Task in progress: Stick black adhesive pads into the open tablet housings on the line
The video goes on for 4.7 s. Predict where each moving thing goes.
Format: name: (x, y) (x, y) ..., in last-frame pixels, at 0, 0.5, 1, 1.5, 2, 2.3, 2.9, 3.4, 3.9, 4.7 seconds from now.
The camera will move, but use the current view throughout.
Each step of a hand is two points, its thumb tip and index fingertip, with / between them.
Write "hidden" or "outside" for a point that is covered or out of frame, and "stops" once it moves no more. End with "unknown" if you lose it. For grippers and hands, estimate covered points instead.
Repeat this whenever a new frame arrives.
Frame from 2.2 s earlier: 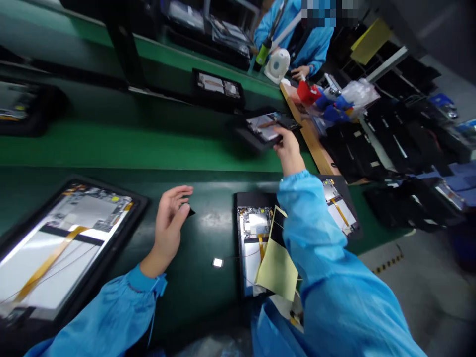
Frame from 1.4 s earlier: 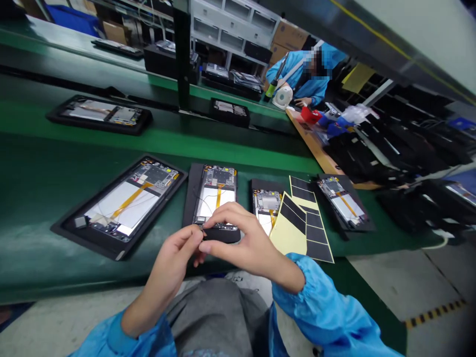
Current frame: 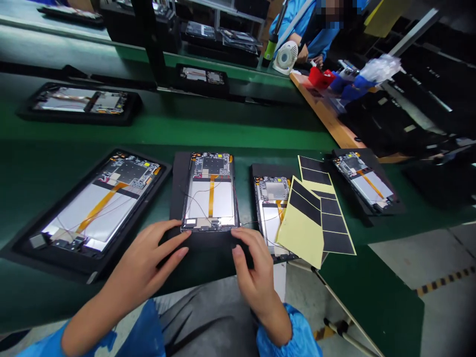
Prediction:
small black adhesive strip: hidden hidden hidden hidden (241, 200) (217, 204) (232, 239) hidden hidden hidden
left hand: (181, 248)/(190, 233) (186, 255)/(200, 235) (198, 265)/(215, 241) (224, 253)/(229, 232) (215, 238)/(219, 238) (207, 236)/(210, 239) (206, 233)/(211, 237) (206, 232)/(215, 233) stops
right hand: (238, 248)/(230, 236) (240, 251)/(233, 240) (241, 242)/(229, 228) (274, 205)/(242, 210) (239, 191)/(233, 212) (211, 200)/(216, 220) (230, 240)/(221, 236) (232, 269)/(228, 252) (232, 288)/(222, 257) (222, 274)/(218, 254)

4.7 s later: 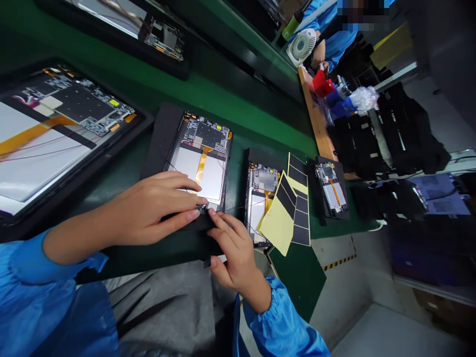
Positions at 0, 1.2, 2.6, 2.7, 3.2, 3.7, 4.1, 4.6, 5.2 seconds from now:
small black adhesive strip: hidden hidden (233, 204) (231, 208) (233, 226) (225, 223) (213, 203) stops
left hand: (191, 212)/(203, 214) (192, 210)/(204, 211) (198, 217)/(207, 219) (200, 216)/(217, 222) (195, 210)/(226, 232) (192, 221)/(215, 228) (212, 213)/(214, 212) (206, 214)/(206, 212) (205, 208)/(206, 206)
right hand: (206, 258)/(201, 235) (202, 251)/(203, 235) (235, 200)/(230, 199) (236, 203)/(230, 203) (235, 229)/(229, 217) (233, 231)/(231, 234) (214, 203)/(220, 214) stops

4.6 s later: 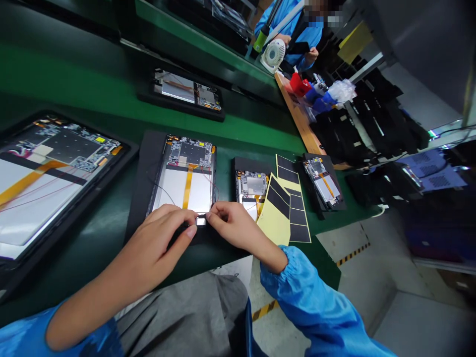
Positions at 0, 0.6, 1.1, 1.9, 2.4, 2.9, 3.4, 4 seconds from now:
small black adhesive strip: (202, 215) (201, 215) (202, 215) hidden hidden (200, 251) (219, 220) (230, 201)
left hand: (195, 228)/(197, 226) (194, 222)/(197, 220) (194, 223)/(197, 221) (193, 231)/(202, 220) (207, 220)/(200, 236) (206, 237)/(193, 251) (222, 233)/(195, 249) (214, 179)/(211, 189)
right hand: (208, 215)/(212, 225) (208, 217)/(213, 225) (217, 207)/(214, 217) (210, 237)/(203, 218) (200, 254)/(200, 234) (197, 262)/(207, 253) (205, 260)/(208, 246) (235, 203)/(227, 200)

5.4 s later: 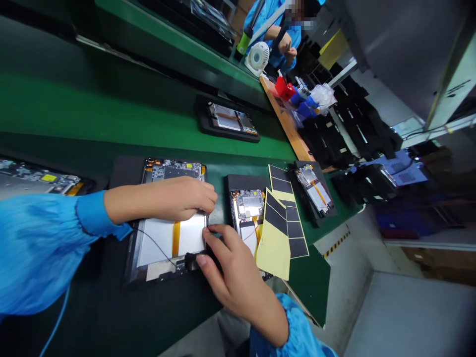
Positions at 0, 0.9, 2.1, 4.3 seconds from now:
open tablet on black foam tray: (171, 222) (171, 222) (170, 227) (317, 190)
open tablet on black foam tray: (229, 120) (229, 120) (229, 120) (177, 199)
left hand: (202, 204)/(197, 220) (204, 199)/(207, 206) (146, 245)/(141, 208) (145, 256)/(117, 235)
right hand: (199, 257)/(197, 233) (212, 221)/(206, 223) (209, 226)/(209, 202) unknown

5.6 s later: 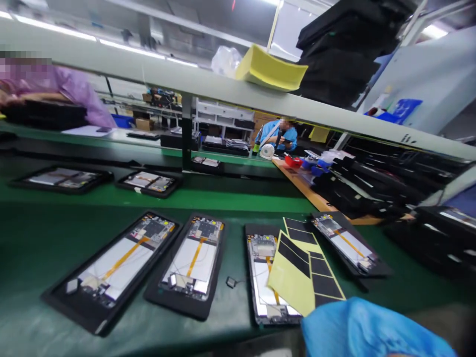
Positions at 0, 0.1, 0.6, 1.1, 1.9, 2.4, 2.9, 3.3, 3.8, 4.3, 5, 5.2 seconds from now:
yellow backing sheet with black pads: (292, 272) (292, 272) (292, 272) (292, 272) (292, 272) (292, 272) (292, 272) (291, 275) (291, 305) (288, 303) (275, 317) (274, 314)

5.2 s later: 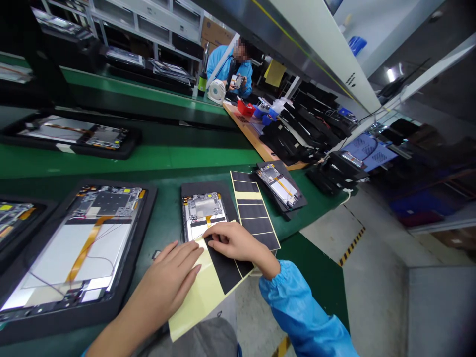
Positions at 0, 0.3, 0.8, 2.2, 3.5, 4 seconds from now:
yellow backing sheet with black pads: (208, 278) (207, 276) (207, 277) (207, 277) hidden (196, 253)
small black adhesive strip: (216, 264) (216, 264) (215, 267) (217, 267) hidden (206, 324)
right hand: (209, 244)/(203, 242) (208, 240)/(202, 242) (211, 242)/(201, 243) (211, 242)/(207, 243) (209, 275)/(208, 279) (196, 283)/(201, 289)

